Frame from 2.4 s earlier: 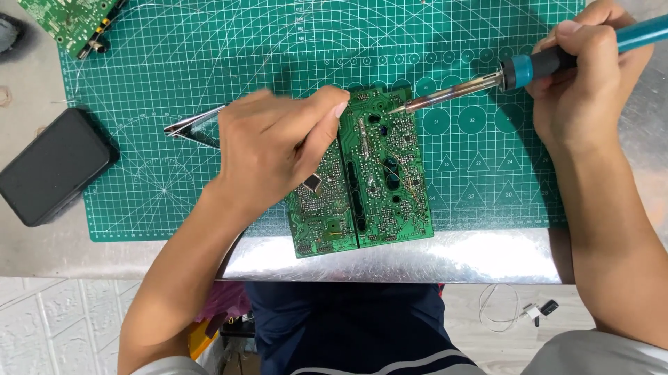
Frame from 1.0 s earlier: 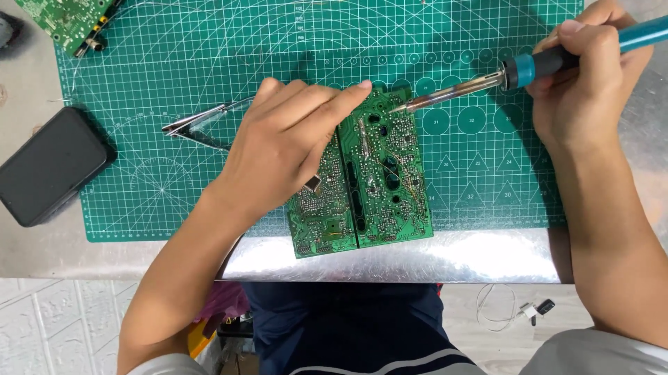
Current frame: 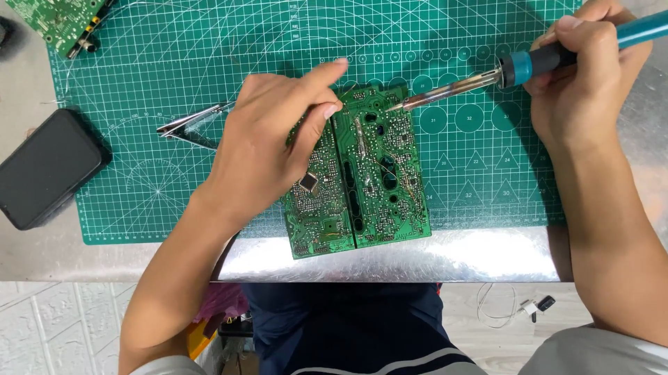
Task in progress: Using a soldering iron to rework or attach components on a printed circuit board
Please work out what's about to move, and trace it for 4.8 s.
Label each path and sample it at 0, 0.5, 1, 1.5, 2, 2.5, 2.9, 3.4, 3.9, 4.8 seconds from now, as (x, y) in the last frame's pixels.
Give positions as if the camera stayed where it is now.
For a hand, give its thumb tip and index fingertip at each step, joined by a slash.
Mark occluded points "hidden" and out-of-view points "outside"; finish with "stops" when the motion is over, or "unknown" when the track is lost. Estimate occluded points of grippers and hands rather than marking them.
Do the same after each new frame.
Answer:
left hand: (328, 111)/(344, 76) (328, 113)/(349, 92) (309, 109)/(350, 105) (305, 109)/(353, 102) (313, 90)/(331, 99) (315, 89)/(331, 98) (329, 84)/(346, 97) (320, 81)/(345, 93) stops

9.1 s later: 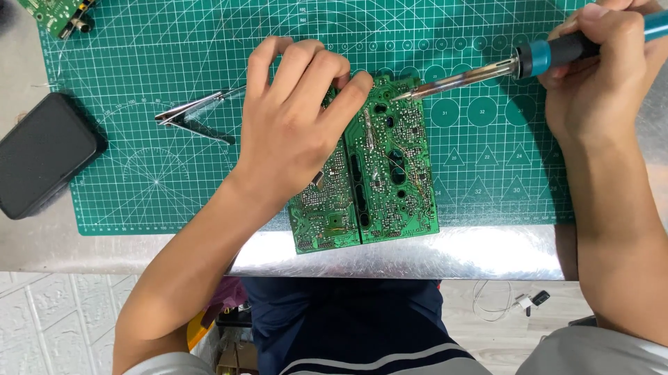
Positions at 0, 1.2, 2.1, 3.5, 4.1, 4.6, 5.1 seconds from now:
teal-handled soldering iron: (534, 58) (532, 60) (538, 53) (557, 49) (535, 52) (531, 53) (530, 54)
left hand: (330, 63)/(355, 81) (332, 64)/(357, 81) (333, 71)/(346, 90) (346, 87)/(346, 91) (350, 89)/(348, 95) stops
right hand: (589, 15)/(597, 35) (587, 14)/(595, 32) (597, 7)/(607, 22) outside/(601, 15) (594, 6)/(586, 25) stops

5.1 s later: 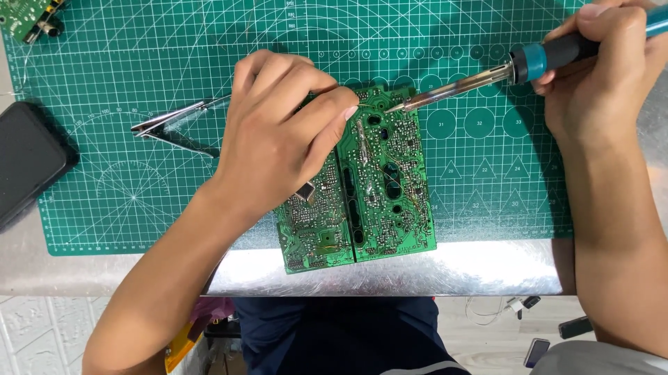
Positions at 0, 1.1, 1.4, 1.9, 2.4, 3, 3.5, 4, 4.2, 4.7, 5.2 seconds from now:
teal-handled soldering iron: (529, 63) (530, 63) (530, 63) (530, 63) (533, 62) (533, 62) (533, 61) (533, 61) (533, 61) (533, 60) (538, 51)
right hand: (594, 19)/(586, 30) (593, 17)/(577, 39) (593, 17)/(582, 31) (594, 17)/(566, 40) (595, 16)/(562, 39) (596, 17)/(568, 37) (595, 16)/(565, 38) (597, 15)/(564, 39) (597, 16)/(565, 38) (596, 17)/(562, 38) (603, 7)/(570, 31)

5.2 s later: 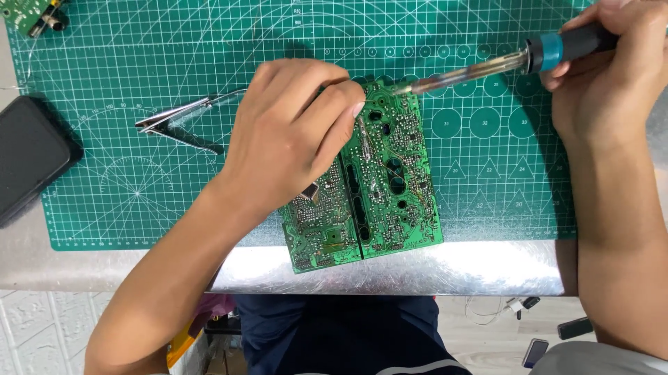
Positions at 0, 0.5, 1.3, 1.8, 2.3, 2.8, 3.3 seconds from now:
green circuit board with black slots: (355, 176) (355, 189) (346, 193) (349, 189) (349, 181) (351, 181) (354, 187)
thin copper wire: hidden hidden hidden hidden (344, 119) (372, 124) hidden
left hand: (354, 98)/(356, 101) (357, 107)/(361, 109) (348, 111)/(351, 112) (349, 117)/(361, 115) (316, 120)/(327, 119) (341, 139)/(356, 133) (281, 79)/(292, 87)
right hand: (613, 9)/(579, 33) outside (470, 91)/(464, 53) (375, 220)/(371, 75) (376, 217)/(372, 79) (376, 182)/(380, 113) (418, 134)/(428, 126)

